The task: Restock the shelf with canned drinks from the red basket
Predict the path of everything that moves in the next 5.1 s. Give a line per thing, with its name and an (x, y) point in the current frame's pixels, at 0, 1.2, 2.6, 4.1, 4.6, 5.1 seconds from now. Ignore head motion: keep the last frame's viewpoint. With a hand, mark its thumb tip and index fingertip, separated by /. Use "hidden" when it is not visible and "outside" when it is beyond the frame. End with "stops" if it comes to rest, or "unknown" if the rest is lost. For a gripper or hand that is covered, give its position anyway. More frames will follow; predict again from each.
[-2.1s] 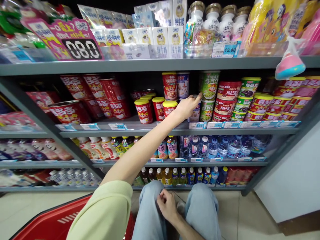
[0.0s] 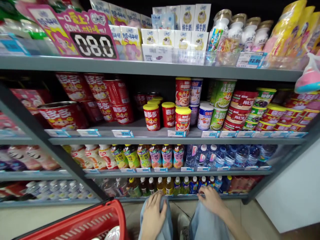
blue and white drink can with white lid: hidden hidden outside (152, 192) (171, 184) (168, 186)
left hand: (163, 200)/(164, 193) (172, 205)/(171, 201) outside (150, 194)/(145, 182) (175, 185)/(167, 171) (160, 176)/(163, 171)
right hand: (199, 192)/(198, 194) (194, 193)/(193, 194) (175, 200)/(172, 201) (167, 197)/(163, 187) (172, 198)/(169, 184) (165, 202)/(165, 185)

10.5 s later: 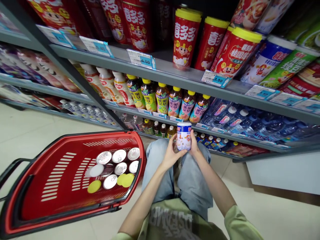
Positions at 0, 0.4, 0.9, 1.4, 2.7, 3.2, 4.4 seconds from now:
blue and white drink can with white lid: (184, 136) (183, 137) (183, 137) (182, 137) (188, 147) (210, 141) (268, 59)
left hand: (186, 151)/(178, 135) (187, 151)/(179, 139) (177, 147)/(178, 140) (173, 142)/(184, 146) unknown
right hand: (192, 129)/(176, 133) (193, 127)/(177, 130) (190, 127)/(179, 128) (189, 128)/(181, 129) (186, 143)/(190, 137) (207, 140)/(212, 128) (265, 58)/(278, 33)

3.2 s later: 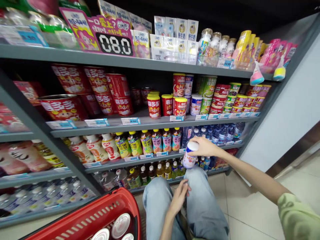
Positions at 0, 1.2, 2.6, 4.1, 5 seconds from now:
blue and white drink can with white lid: (190, 155) (194, 105) (189, 107) (191, 105) (194, 107)
left hand: (187, 183)/(189, 180) (192, 190)/(189, 183) (190, 194)/(187, 185) (189, 196)/(183, 187) (189, 195)/(184, 186)
right hand: (188, 155)/(188, 146) (192, 106)/(193, 97) (187, 109)/(184, 98) (188, 105)/(188, 94) (192, 106)/(189, 98)

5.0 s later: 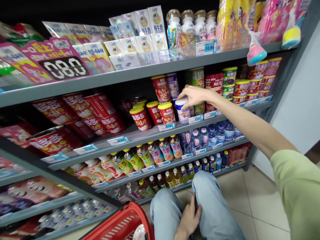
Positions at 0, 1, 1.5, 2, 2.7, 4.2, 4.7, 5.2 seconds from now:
left hand: (199, 207)/(194, 195) (200, 207)/(195, 195) (200, 208)/(194, 196) (200, 208)/(194, 196) (150, 132)/(149, 128) (153, 116)/(123, 106) (153, 115)/(123, 106) (147, 116)/(119, 108)
right hand: (182, 110)/(177, 101) (176, 109)/(175, 100) (171, 100)/(169, 95) (168, 102)/(168, 99) (159, 103)/(166, 92) (171, 87)/(176, 84) (168, 90)/(177, 80) (171, 89)/(178, 79)

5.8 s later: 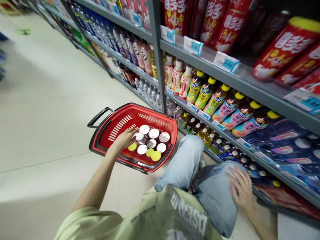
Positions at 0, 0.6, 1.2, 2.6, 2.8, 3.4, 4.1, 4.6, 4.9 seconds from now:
blue and white drink can with white lid: (141, 138) (142, 138) (146, 129) (237, 153) (237, 152) (232, 151) (238, 154) stops
left hand: (136, 136)/(139, 131) (142, 141)/(141, 133) (149, 130)/(144, 123) (253, 145)/(252, 144) (252, 144)/(252, 142) (246, 142)/(245, 140) (245, 141)/(247, 141) (249, 140)/(247, 139) (249, 140)/(249, 141)
right hand: (234, 181)/(229, 174) (229, 176)/(222, 169) (228, 176)/(222, 169) (228, 163)/(230, 156) (226, 162)/(229, 156) (223, 160)/(232, 153) (238, 165)/(230, 160) (230, 161)/(236, 159) (236, 163)/(232, 159)

